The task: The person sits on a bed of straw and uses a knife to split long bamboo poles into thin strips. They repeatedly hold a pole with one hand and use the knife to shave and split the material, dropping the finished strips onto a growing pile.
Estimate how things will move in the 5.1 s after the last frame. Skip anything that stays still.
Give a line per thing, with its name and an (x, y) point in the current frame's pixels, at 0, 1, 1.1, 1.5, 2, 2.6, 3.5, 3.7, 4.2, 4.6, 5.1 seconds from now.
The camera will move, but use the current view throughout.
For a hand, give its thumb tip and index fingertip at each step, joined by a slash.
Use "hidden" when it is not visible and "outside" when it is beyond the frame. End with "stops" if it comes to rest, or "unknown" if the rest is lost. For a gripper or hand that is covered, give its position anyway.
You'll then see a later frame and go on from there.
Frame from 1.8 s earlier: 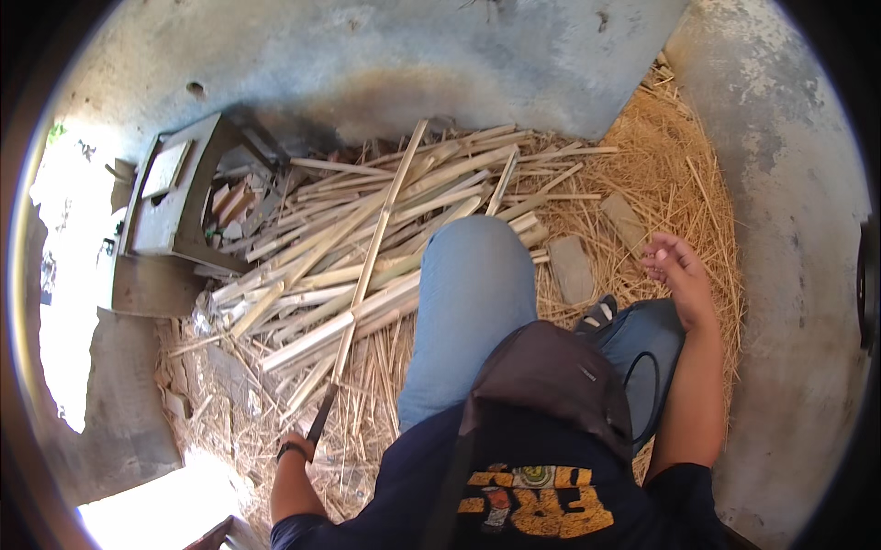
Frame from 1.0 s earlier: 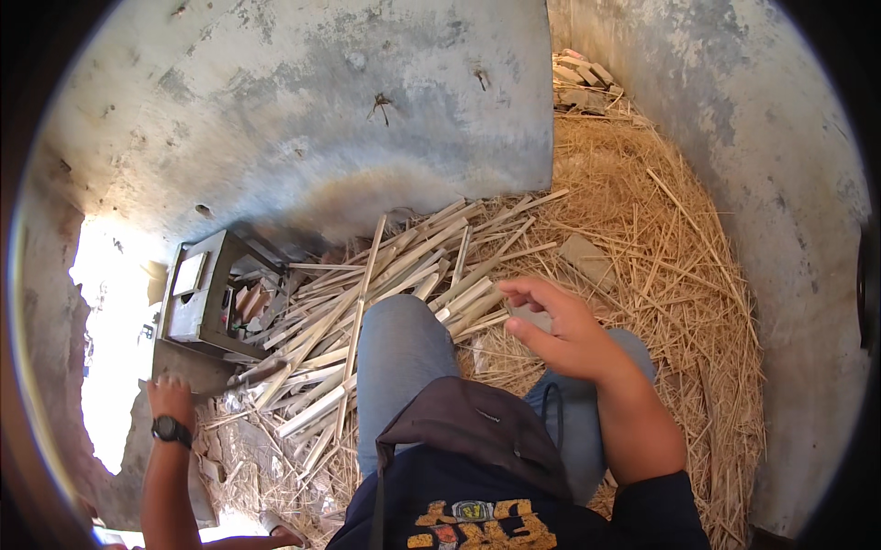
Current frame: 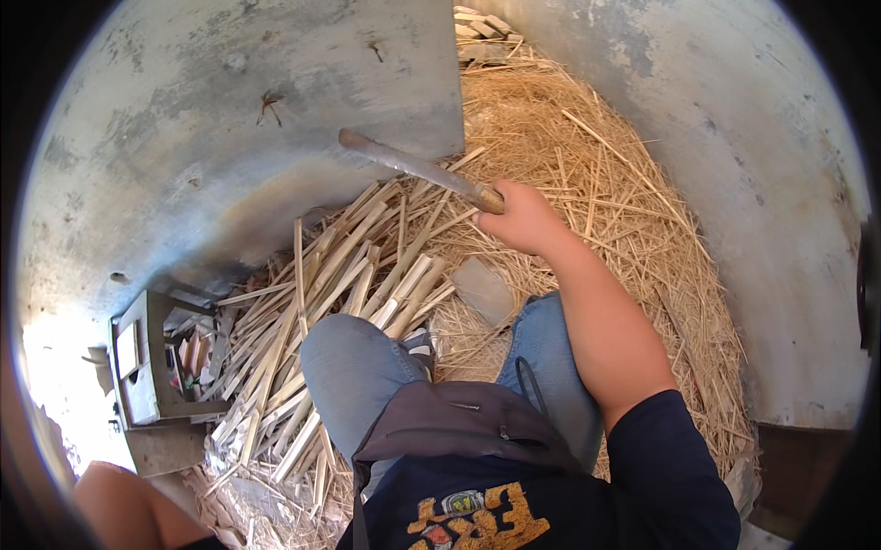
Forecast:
machete with wooden handle: (429, 170) (468, 142) (468, 142) (476, 141) (474, 139) (523, 119) (509, 126) (519, 130) (497, 120) (413, 144) (477, 107)
long split bamboo strip: (300, 289) (300, 289) (300, 289) (300, 289) (300, 289) (300, 289) (288, 326) (295, 319) (240, 313) (240, 192) (425, 142)
right hand: (483, 220)/(492, 202) (498, 196)/(501, 193) (501, 193)/(505, 190) (508, 194)/(511, 190) (509, 198)/(514, 190) (546, 183)/(548, 178) (531, 193)/(541, 183) (539, 198)/(549, 186) (521, 188)/(531, 172) (487, 205)/(492, 181) (508, 167)/(517, 155)

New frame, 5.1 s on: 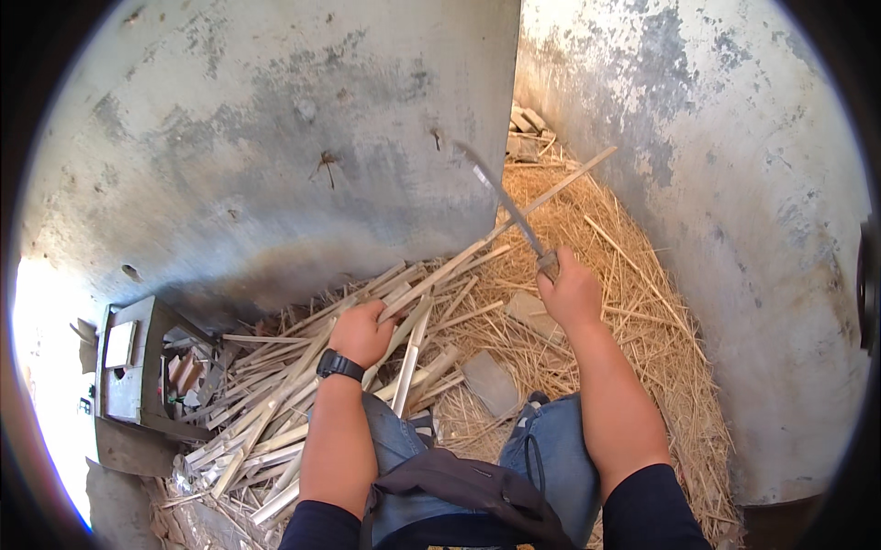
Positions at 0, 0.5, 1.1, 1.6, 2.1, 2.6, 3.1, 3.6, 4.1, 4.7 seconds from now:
machete with wooden handle: (516, 216) (514, 248) (549, 237) (503, 263) (548, 211) (500, 222) (455, 242) (449, 245) (495, 234) (497, 225)
long split bamboo strip: (475, 249) (478, 242) (490, 257) (480, 249) (453, 262) (339, 317) (369, 295) (371, 293) (472, 252) (482, 257)
left hand: (396, 313)/(382, 317) (394, 314)/(380, 322) (414, 320)/(397, 326) (417, 328)/(391, 324) (394, 323)/(374, 317) (349, 320)/(351, 313) (426, 317)/(414, 320) (429, 325)/(416, 328) (84, 181)/(164, 93) (302, 258)/(324, 140)
right hand: (535, 277)/(545, 267) (532, 282)/(539, 274) (547, 284)/(550, 272) (534, 287)/(538, 276) (557, 276)/(562, 262) (509, 297)/(516, 289) (459, 326)/(458, 309) (448, 325)/(452, 308) (476, 297)/(485, 276) (509, 305)/(512, 268)

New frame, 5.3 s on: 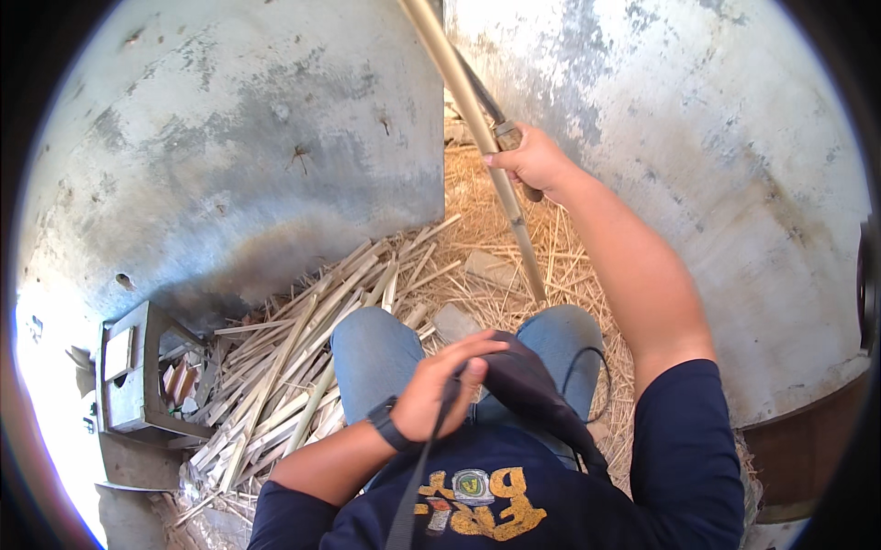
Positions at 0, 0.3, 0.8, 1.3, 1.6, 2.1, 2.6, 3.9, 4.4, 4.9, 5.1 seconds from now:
machete with wooden handle: (489, 106) (507, 86) (468, 166) (455, 183) (456, 209) (408, 240) (488, 185) (421, 266) (370, 270) (434, 283) (385, 286)
long split bamboo strip: (482, 135) (501, 108) (457, 182) (440, 191) (438, 217) (402, 240) (416, 202) (381, 230) (374, 238) stops
left hand: (486, 363)/(501, 347) (578, 452)/(596, 437) (483, 471)/(480, 468) outside/(136, 528) (373, 475)/(357, 439) (217, 185)/(263, 146) (310, 139)/(325, 118) (242, 167)/(267, 188) (231, 179)/(249, 209) (232, 186)/(250, 212) (231, 190)/(251, 217)
right hand: (486, 165)/(493, 143) (514, 154)/(522, 134) (493, 230)/(505, 203) (488, 238)/(496, 209) (483, 257)/(489, 234) (454, 272)/(453, 250) (500, 239)/(511, 230) (431, 304)/(439, 295) (403, 315)/(410, 304) (431, 314)/(440, 306) (409, 325)/(416, 311)

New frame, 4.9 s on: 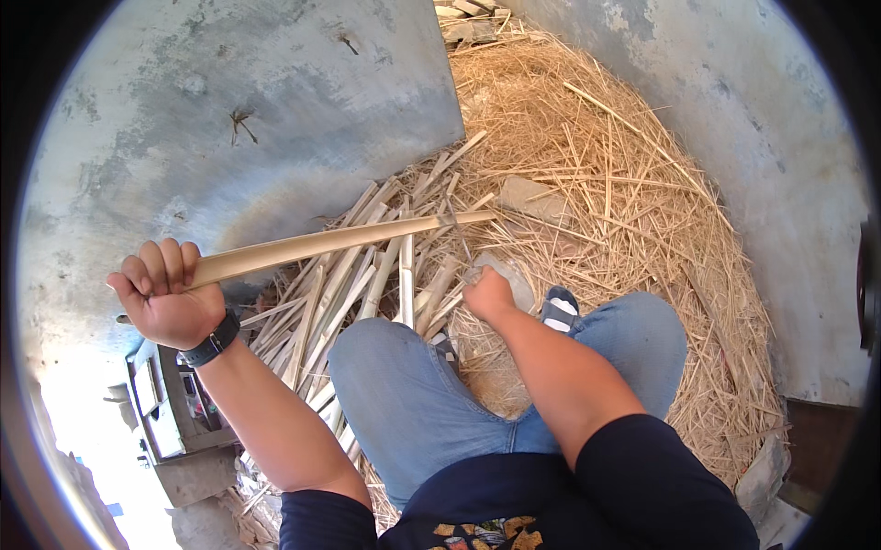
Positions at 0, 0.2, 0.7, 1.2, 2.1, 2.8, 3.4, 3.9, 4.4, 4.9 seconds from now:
machete with wooden handle: (457, 239) (392, 255) (513, 195) (514, 193) (382, 231) (412, 237) (360, 232) (416, 243) (462, 231) (420, 236)
long split bamboo strip: (344, 238) (337, 244) (509, 321) (414, 270) (318, 218) (338, 225) (342, 229) stops
left hand: (112, 273)/(147, 293) (113, 282)/(150, 300) (792, 381)/(735, 364) (664, 412)/(700, 403) (95, 223)/(138, 205) (104, 254)/(137, 256) (108, 270)/(142, 269) (105, 258)/(140, 257) (108, 260)/(140, 260) (108, 281)/(136, 268)
right hand: (458, 283)/(468, 267) (430, 303)/(438, 280) (495, 272)/(496, 262) (499, 267)/(504, 250) (409, 298)/(415, 266) (431, 285)/(440, 265) (406, 291)/(415, 267) (441, 283)/(450, 265) (462, 280)/(475, 268) (427, 285)/(438, 272)

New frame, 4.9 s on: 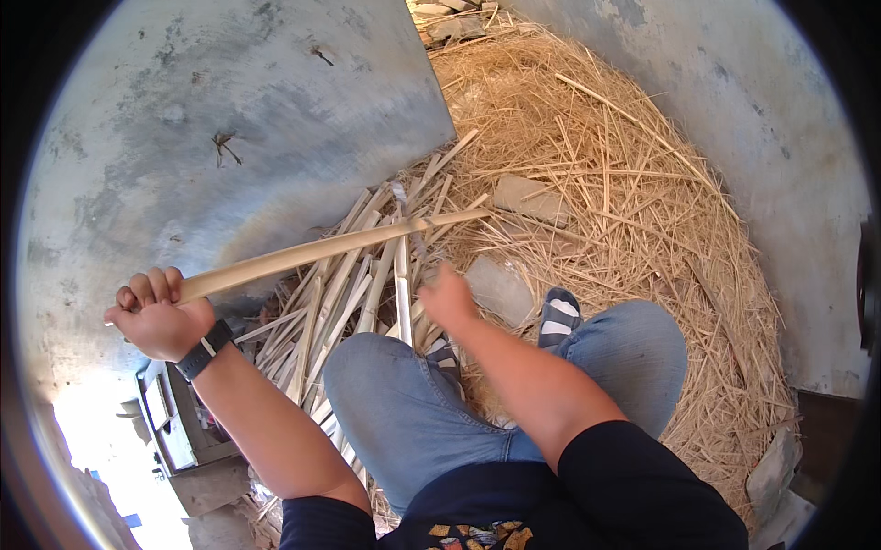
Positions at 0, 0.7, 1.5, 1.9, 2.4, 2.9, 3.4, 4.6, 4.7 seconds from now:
machete with wooden handle: (417, 241) (441, 235) (412, 249) (358, 238) (404, 244) (451, 238) (440, 232) (469, 168) (476, 167)
long split bamboo strip: (337, 245) (340, 234) (333, 243) (329, 242) (336, 236) (334, 245) (333, 253) (323, 234) (322, 233)
left hand: (106, 307)/(131, 293) (103, 281)/(131, 258) (105, 298)/(134, 284) (97, 297)/(127, 281) (92, 282)/(125, 268) (100, 299)/(133, 299) (102, 308)/(132, 318) unknown
right hand: (426, 291)/(437, 278) (437, 285)/(447, 266) (428, 294)/(437, 277) (402, 293)/(410, 271) (424, 291)/(435, 271) (451, 280)/(459, 261) (441, 282)/(445, 273) (453, 235)/(462, 227) (456, 233)/(465, 226)

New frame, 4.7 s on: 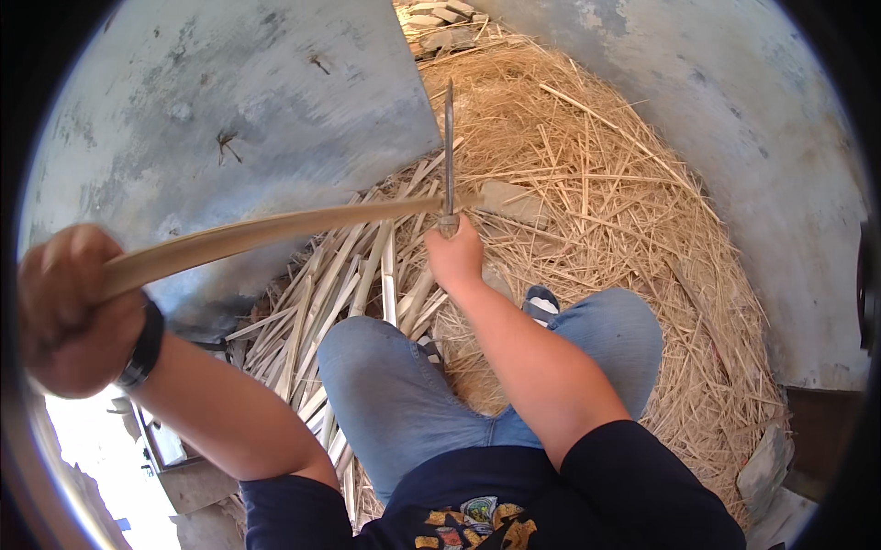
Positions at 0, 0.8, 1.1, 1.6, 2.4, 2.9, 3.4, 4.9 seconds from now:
machete with wooden handle: (449, 172) (363, 234) (361, 237) (312, 238) (310, 249) (366, 253) (401, 239) (364, 255)
long split bamboo strip: (310, 220) (305, 221) (303, 235) (284, 232) (279, 249) stops
left hand: (36, 275)/(53, 312) (63, 230)/(100, 255) (66, 271)/(99, 299) (78, 254)/(94, 278) (89, 292)/(108, 314) (94, 289)/(115, 309) (91, 285)/(113, 304) (95, 295)/(120, 312)
right hand: (432, 233)/(440, 227) (400, 293)/(408, 273) (394, 294)/(400, 269) (363, 290)/(368, 273) (360, 293)/(362, 273) (382, 291)/(386, 277) (407, 289)/(415, 278) (383, 298)/(386, 279)

